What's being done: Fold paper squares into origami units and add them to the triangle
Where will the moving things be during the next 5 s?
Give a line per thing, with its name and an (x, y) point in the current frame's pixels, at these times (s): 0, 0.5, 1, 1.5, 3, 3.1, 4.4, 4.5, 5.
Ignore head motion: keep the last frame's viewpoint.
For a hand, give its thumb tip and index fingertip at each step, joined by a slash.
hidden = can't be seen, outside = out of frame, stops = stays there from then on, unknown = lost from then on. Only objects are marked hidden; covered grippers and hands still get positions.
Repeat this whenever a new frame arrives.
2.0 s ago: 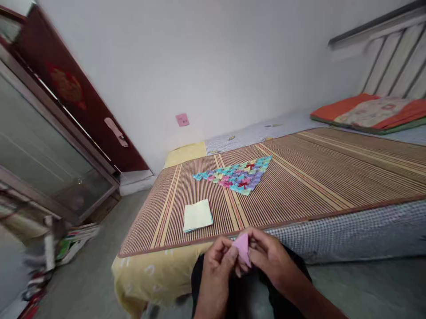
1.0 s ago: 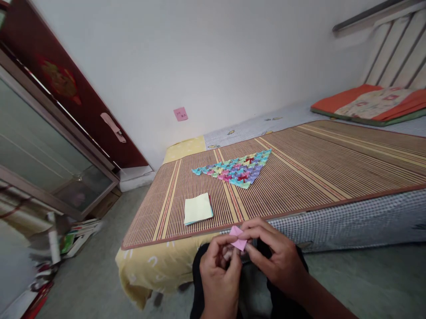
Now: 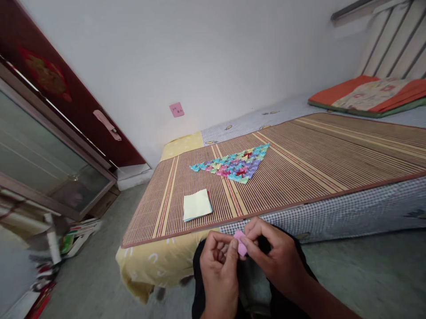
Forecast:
pink origami unit: (240, 243) (243, 250) (236, 232) (232, 233) (235, 233) (235, 233) (240, 237) (241, 239) (239, 231)
left hand: (238, 236)/(235, 245) (239, 237)/(244, 245) (232, 230)/(230, 228) (231, 237)/(232, 236) (232, 235)/(227, 238) (232, 233)/(226, 228) (235, 235)/(237, 239) (236, 237)/(240, 241) (228, 235)/(229, 237)
right hand: (242, 234)/(248, 250) (240, 235)/(244, 246) (237, 234)/(240, 243) (242, 234)/(235, 231) (237, 232)/(240, 237) (238, 231)/(242, 243) (250, 236)/(241, 232) (248, 235)/(240, 237) (257, 232)/(254, 237)

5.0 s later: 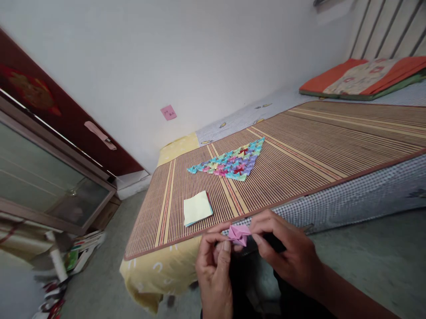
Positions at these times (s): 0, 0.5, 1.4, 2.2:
left hand: (227, 240)/(229, 242) (236, 241)/(239, 241) (236, 228)/(242, 225) (227, 226)/(235, 226)
right hand: (258, 234)/(254, 241) (249, 235)/(241, 238) (247, 231)/(241, 234) (253, 231)/(245, 233)

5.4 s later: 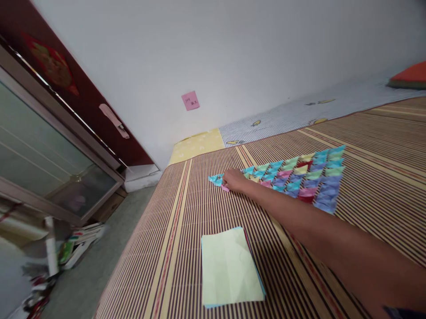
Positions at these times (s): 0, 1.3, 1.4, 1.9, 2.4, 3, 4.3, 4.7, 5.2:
pink origami unit: (225, 188) (225, 186) (225, 186) (225, 186) (225, 186) (225, 186) (224, 186) (216, 183) (219, 181)
right hand: (224, 184)/(223, 178) (250, 235)/(251, 248) (255, 228)/(255, 242) (253, 232)/(251, 242) (251, 232)/(249, 244) stops

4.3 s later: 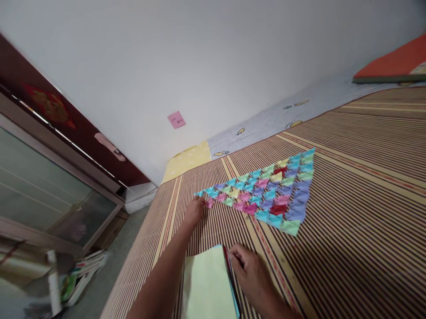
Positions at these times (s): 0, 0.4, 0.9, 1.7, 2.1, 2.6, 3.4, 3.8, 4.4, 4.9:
blue origami unit: hidden hidden hidden (190, 217) (195, 216) (210, 202) stops
left hand: (207, 205)/(205, 200) (203, 203)/(200, 198) (205, 198)/(203, 193) (188, 210)/(187, 209) (194, 215)/(192, 212) (209, 203)/(207, 198) (196, 194)/(194, 191) (199, 191)/(196, 189) unknown

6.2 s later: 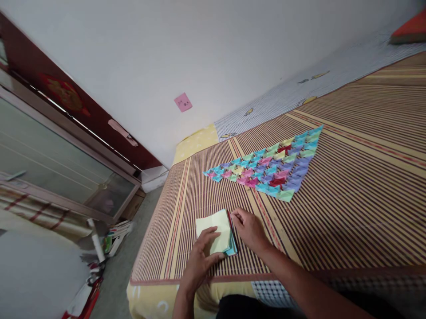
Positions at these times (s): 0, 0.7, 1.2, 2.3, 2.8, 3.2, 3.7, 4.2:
pale yellow paper square: (214, 230) (213, 230) (212, 231) (256, 290) outside (289, 306) outside outside
left hand: (224, 254)/(222, 236) (219, 250)/(220, 236) (217, 247)/(219, 233) (245, 281)/(244, 267) outside/(286, 300) (270, 305)/(267, 280) outside/(262, 311) outside
right hand: (233, 214)/(231, 220) (229, 232)/(226, 228) (228, 238)/(223, 229) (246, 263)/(253, 265) unknown

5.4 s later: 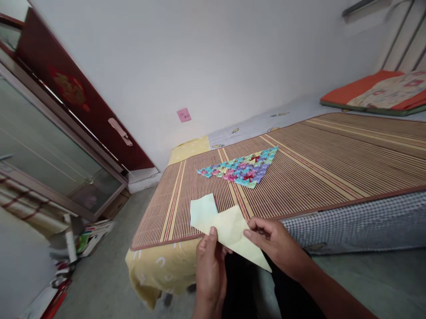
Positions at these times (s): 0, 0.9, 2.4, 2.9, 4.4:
pale yellow paper square: (232, 232) (220, 226) (238, 231) (237, 235) (242, 238)
left hand: (218, 227)/(226, 231) (223, 225)/(223, 230) (246, 235)/(249, 241) (243, 228)/(235, 217) (242, 226)/(231, 214)
right hand: (242, 230)/(250, 240) (258, 236)/(248, 227) (247, 216)/(250, 225) (249, 221)/(257, 232) (249, 215)/(256, 222)

